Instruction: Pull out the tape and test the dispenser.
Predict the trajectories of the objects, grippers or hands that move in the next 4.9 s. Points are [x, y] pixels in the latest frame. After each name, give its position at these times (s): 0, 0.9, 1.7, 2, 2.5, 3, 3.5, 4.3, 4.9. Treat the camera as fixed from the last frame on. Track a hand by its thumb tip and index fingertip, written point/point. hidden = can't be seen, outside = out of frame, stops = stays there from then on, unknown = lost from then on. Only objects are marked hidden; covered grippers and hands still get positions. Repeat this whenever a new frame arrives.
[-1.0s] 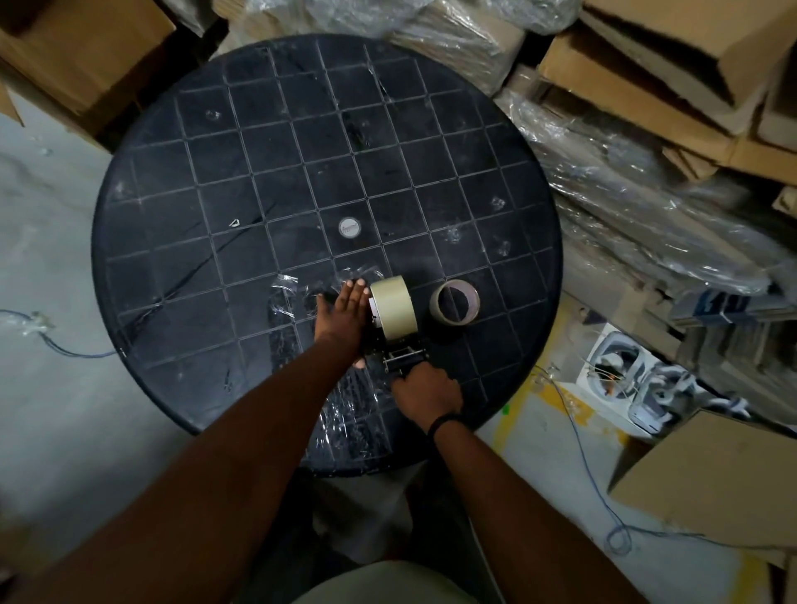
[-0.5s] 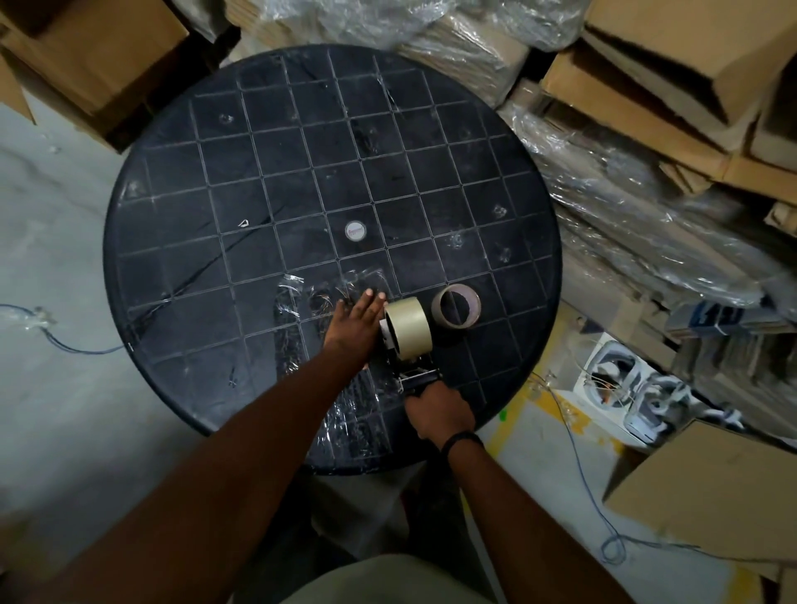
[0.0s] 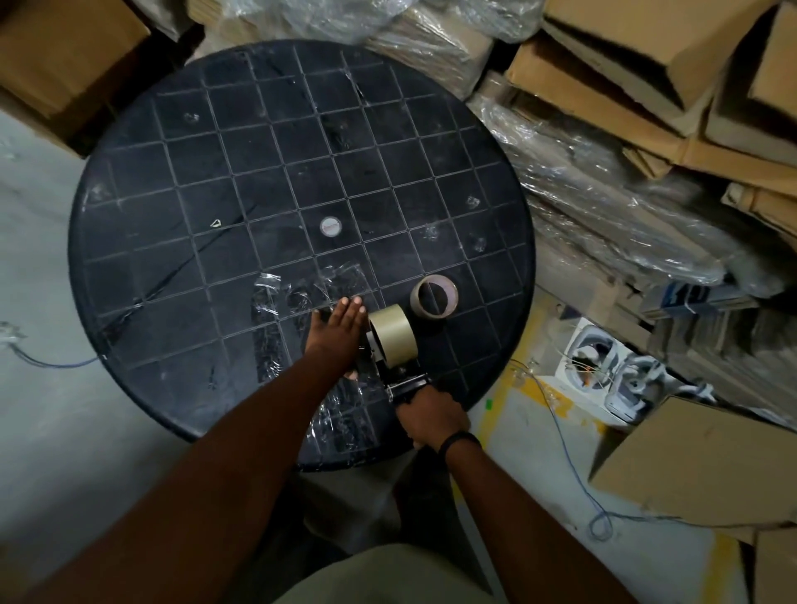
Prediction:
black tape dispenser with tape roll: [397, 357] [403, 371] [403, 377] [405, 381] [405, 384] [454, 356] [414, 330] [338, 307] [290, 287]
left hand: [350, 377]/[356, 304] [364, 387]/[364, 319] [383, 410]/[373, 331] [368, 404]/[373, 335] [368, 402]/[374, 330] [369, 391]/[365, 325] [312, 323]/[313, 299] [308, 368]/[306, 344] [316, 305]/[342, 291]
right hand: [401, 409]/[409, 426] [408, 421]/[413, 434] [409, 422]/[419, 445] [413, 428]/[423, 451] [409, 428]/[422, 451] [471, 395]/[487, 414] [403, 348]/[403, 363] [302, 366]/[299, 363] [341, 345]/[362, 301]

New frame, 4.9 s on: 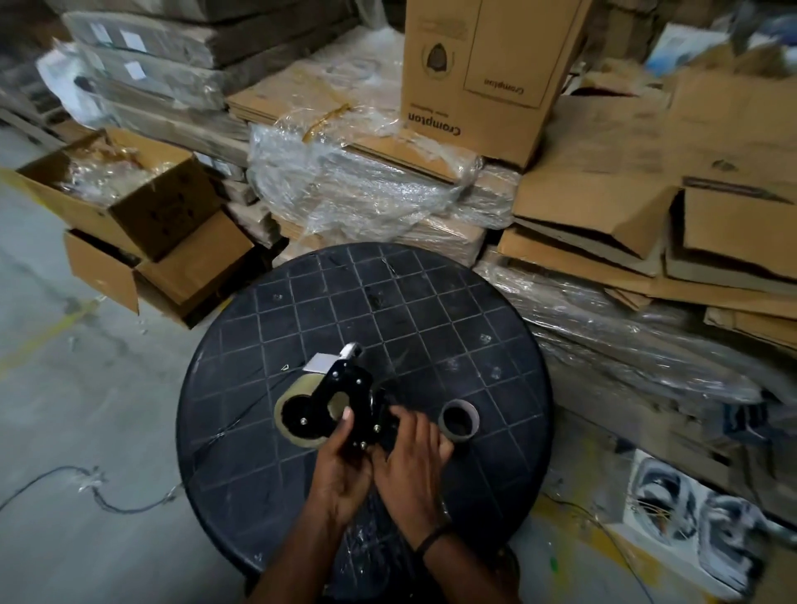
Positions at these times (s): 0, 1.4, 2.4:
black tape dispenser with tape roll: [339, 402] [354, 362] [364, 463]
left hand: [356, 414]/[375, 406] [353, 411]/[337, 348] [347, 521]/[359, 468]
right hand: [373, 447]/[389, 411] [402, 424]/[376, 369] [393, 507]/[369, 475]

